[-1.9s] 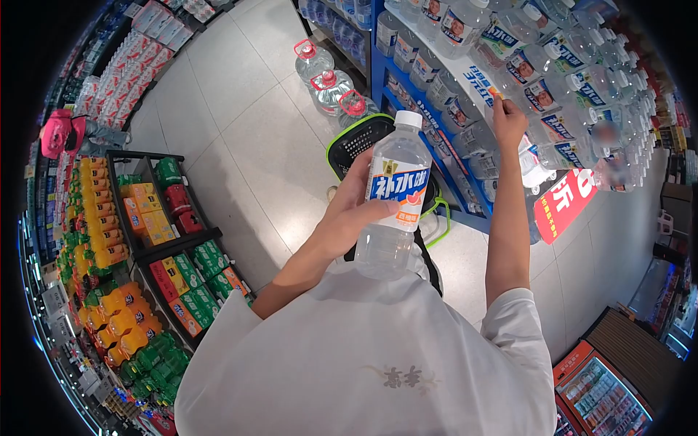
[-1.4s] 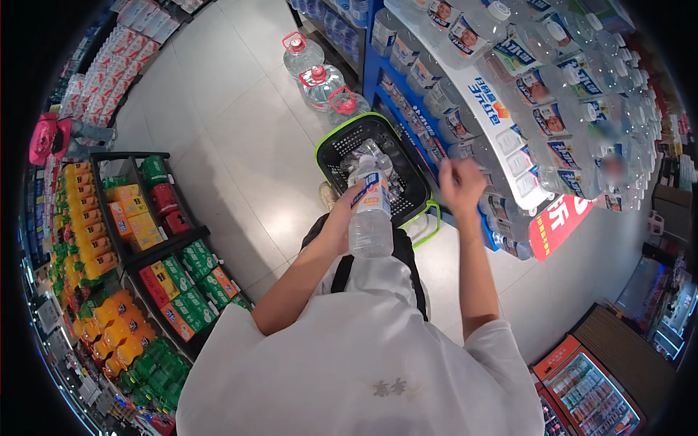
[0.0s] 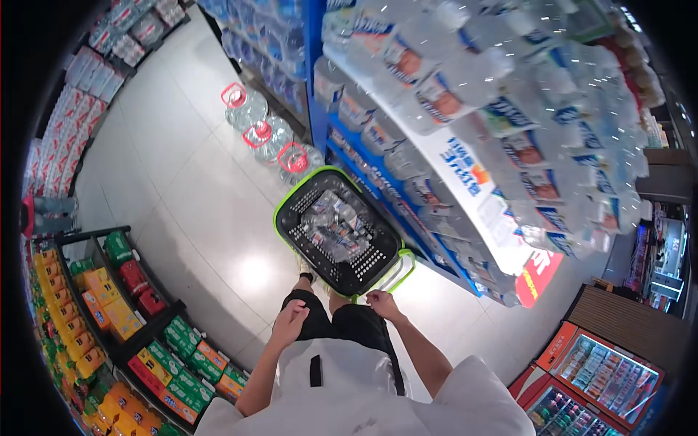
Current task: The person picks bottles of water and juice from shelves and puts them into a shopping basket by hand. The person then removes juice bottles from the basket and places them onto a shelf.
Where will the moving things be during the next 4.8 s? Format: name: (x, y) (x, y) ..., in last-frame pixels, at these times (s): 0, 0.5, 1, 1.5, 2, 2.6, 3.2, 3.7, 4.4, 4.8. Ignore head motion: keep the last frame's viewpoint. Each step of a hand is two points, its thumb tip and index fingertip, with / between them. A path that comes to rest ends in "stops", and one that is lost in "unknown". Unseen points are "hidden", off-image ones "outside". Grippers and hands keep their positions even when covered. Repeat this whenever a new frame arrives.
clear water bottle with white cap: (450, 93) (446, 88) (394, 230) (373, 303) (296, 303) (189, 317) (344, 274) (344, 264) (341, 248) (341, 248)
black shopping basket with green handle: (337, 231) (337, 231) (337, 231) (337, 231) (337, 231) (337, 231) (337, 231) (337, 231) (337, 237) (337, 263)
left hand: (306, 310)/(303, 305) (331, 322)/(321, 302) (354, 339)/(346, 283) (384, 376)/(382, 324) (259, 376)/(281, 327) (116, 320)/(141, 331) (249, 315)/(251, 313) (308, 315)/(307, 313) (322, 337)/(321, 334) (325, 381)/(322, 378)
right hand: (370, 294)/(368, 292) (441, 144)/(486, 122) (403, 296)/(397, 254) (384, 394)/(381, 343) (303, 410)/(308, 359) (168, 388)/(173, 368) (331, 273)/(336, 285) (351, 274)/(354, 268) (352, 311)/(357, 307) (361, 352)/(366, 350)

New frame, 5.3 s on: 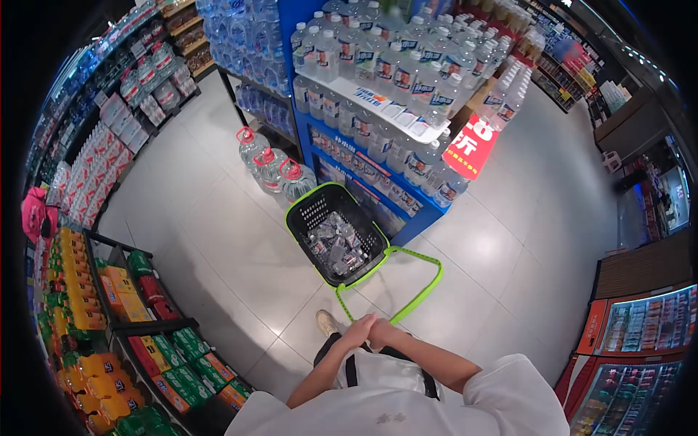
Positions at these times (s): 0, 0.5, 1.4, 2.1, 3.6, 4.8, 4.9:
black shopping basket with green handle: (337, 234) (377, 284) (388, 326) (349, 305) (207, 156) (150, 171) (151, 167)
left hand: (370, 316)/(373, 320) (368, 390)/(339, 388) (384, 423)/(368, 428) (372, 390)/(365, 395) (208, 220)/(208, 226) (160, 238)/(159, 241) (161, 234)/(161, 238)
right hand: (376, 344)/(371, 338) (419, 362)/(418, 359) (425, 381)/(423, 379) (419, 344)/(419, 337) (255, 184)/(256, 183) (200, 207)/(202, 206) (199, 201)/(201, 200)

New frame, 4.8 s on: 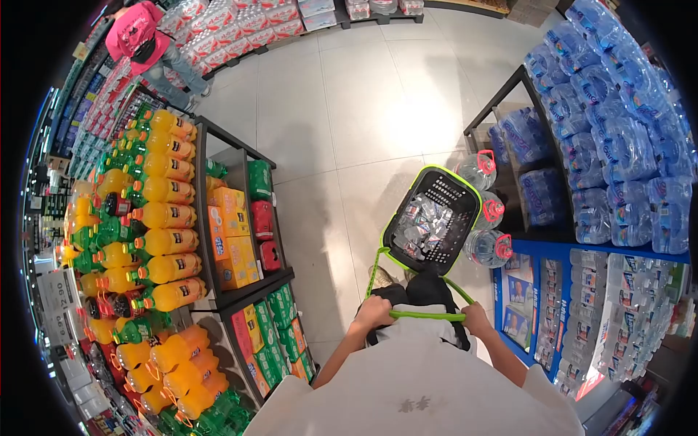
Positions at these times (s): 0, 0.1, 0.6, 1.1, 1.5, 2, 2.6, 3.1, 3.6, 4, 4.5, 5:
black shopping basket with green handle: (432, 220) (434, 213) (458, 179) (460, 167) (416, 139) (373, 89) (398, 53) (407, 74) (327, 51) (284, 48) (265, 51) (269, 46)
twin pack of orange juice and green soda: (166, 124) (166, 124) (166, 124) (166, 124) (166, 124) (166, 124) (166, 124) (166, 124) (166, 124) (166, 124) (166, 124) (193, 81)
left hand: (392, 317)/(384, 312) (395, 311)/(386, 306) (429, 208)/(426, 203) (405, 204)/(405, 183) (278, 182)/(274, 181) (249, 152)/(248, 156) (276, 47)/(274, 49) (342, 22)/(349, 24) (294, 32)/(301, 37) (263, 37)/(271, 38) (255, 27)/(260, 28) (255, 21)/(261, 22)
right hand: (462, 319)/(463, 318) (464, 311)/(465, 309) (489, 228)/(489, 227) (456, 242)/(462, 242) (406, 199)/(413, 208) (333, 97)/(337, 102) (353, 55)/(353, 58) (313, 62)/(315, 70) (292, 30)/(296, 32) (225, 57)/(225, 61) (150, 97)/(139, 100) (198, 57)/(195, 63)

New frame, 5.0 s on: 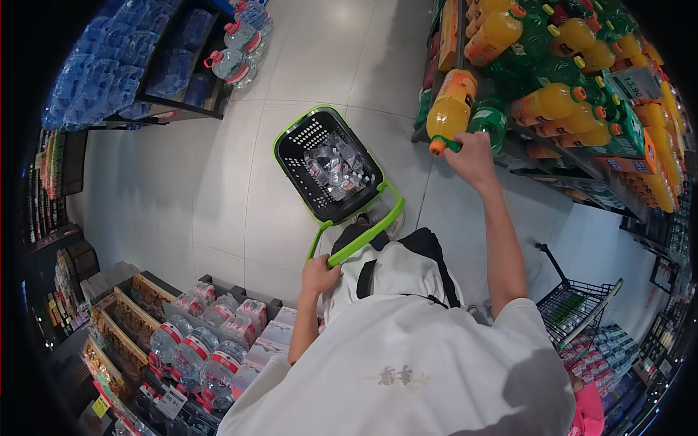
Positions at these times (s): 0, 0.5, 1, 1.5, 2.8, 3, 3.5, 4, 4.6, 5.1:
black shopping basket with green handle: (328, 165) (328, 163) (327, 166) (329, 168) (315, 138) (306, 128) (295, 119) (315, 130) (328, 141) (340, 142)
twin pack of orange juice and green soda: (468, 117) (361, 178) (345, 188) (356, 185) (380, 116) stops
twin pack of orange juice and green soda: (508, 39) (508, 39) (508, 39) (508, 39) (508, 39) (508, 39) (506, 55) (505, 51) (500, 46) (477, 37)
left hand: (338, 267)/(332, 263) (313, 258)/(313, 256) (307, 252)/(303, 251) (314, 251)/(308, 251) (382, 159)/(377, 169) (389, 134)/(380, 138) (407, 106)/(396, 111) (434, 128)/(429, 133) (462, 133)/(456, 135) (472, 141)/(465, 141)
right hand: (452, 140)/(459, 134) (356, 183)/(359, 178) (346, 202)/(346, 197) (361, 200)/(360, 195) (552, 45)/(559, 29) (536, 33)/(542, 20) (523, 45)/(527, 41) (524, 37)/(528, 33) (516, 29)/(522, 29) (484, 18)/(485, 18)

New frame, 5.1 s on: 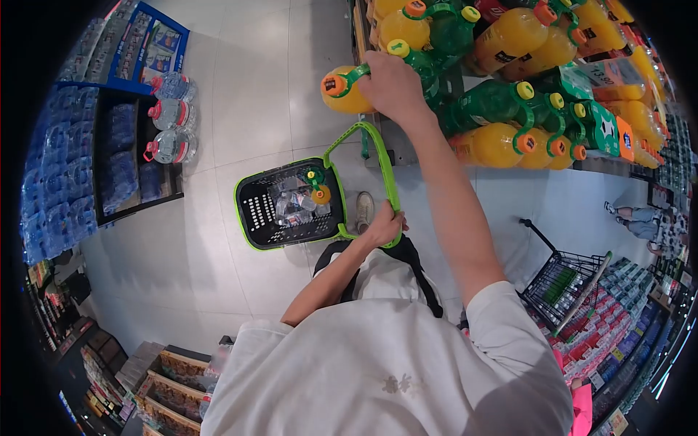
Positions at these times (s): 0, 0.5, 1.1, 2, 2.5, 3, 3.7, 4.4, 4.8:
twin pack of orange juice and green soda: (376, 84) (394, 86) (309, 132) (294, 236) (300, 224) (322, 217) stops
twin pack of orange juice and green soda: (423, 32) (423, 32) (423, 32) (423, 32) (423, 32) (423, 32) (423, 32) (339, 77) (254, 181)
left hand: (402, 212)/(396, 212) (413, 213)/(405, 207) (222, 227)/(227, 216) (286, 234)/(290, 239) (313, 231)/(300, 231) (326, 234)/(324, 238) (357, 81)/(353, 59) (309, 63)/(307, 53) (253, 187)/(249, 185)
right hand: (368, 76)/(371, 70) (399, 80)/(399, 72) (286, 160)/(281, 151) (391, 137)/(395, 126) (400, 125)/(408, 119) (401, 124)/(408, 120) (407, 124)/(412, 120) stops

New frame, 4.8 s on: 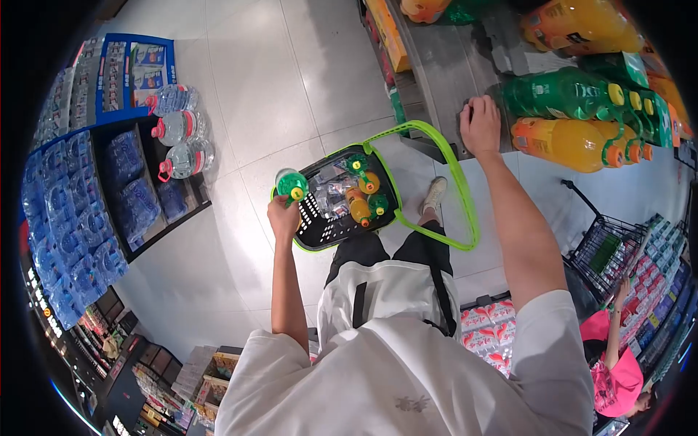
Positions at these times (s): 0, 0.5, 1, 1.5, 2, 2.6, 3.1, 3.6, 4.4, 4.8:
twin pack of orange juice and green soda: (290, 187) (330, 221) (339, 188) (330, 197) stops
twin pack of orange juice and green soda: (561, 121) (561, 121) (561, 121) (561, 121) (569, 118) (420, 109) (298, 223) (336, 224) (347, 212) (346, 207)
left hand: (293, 202)/(287, 199) (322, 225)/(324, 228) (344, 201)/(343, 197) (363, 194)/(360, 185) (635, 159)/(625, 135) (442, 290)/(437, 192) (288, 219)/(291, 232) (336, 237)/(337, 243) (362, 222)/(349, 217) (359, 223)/(353, 220)

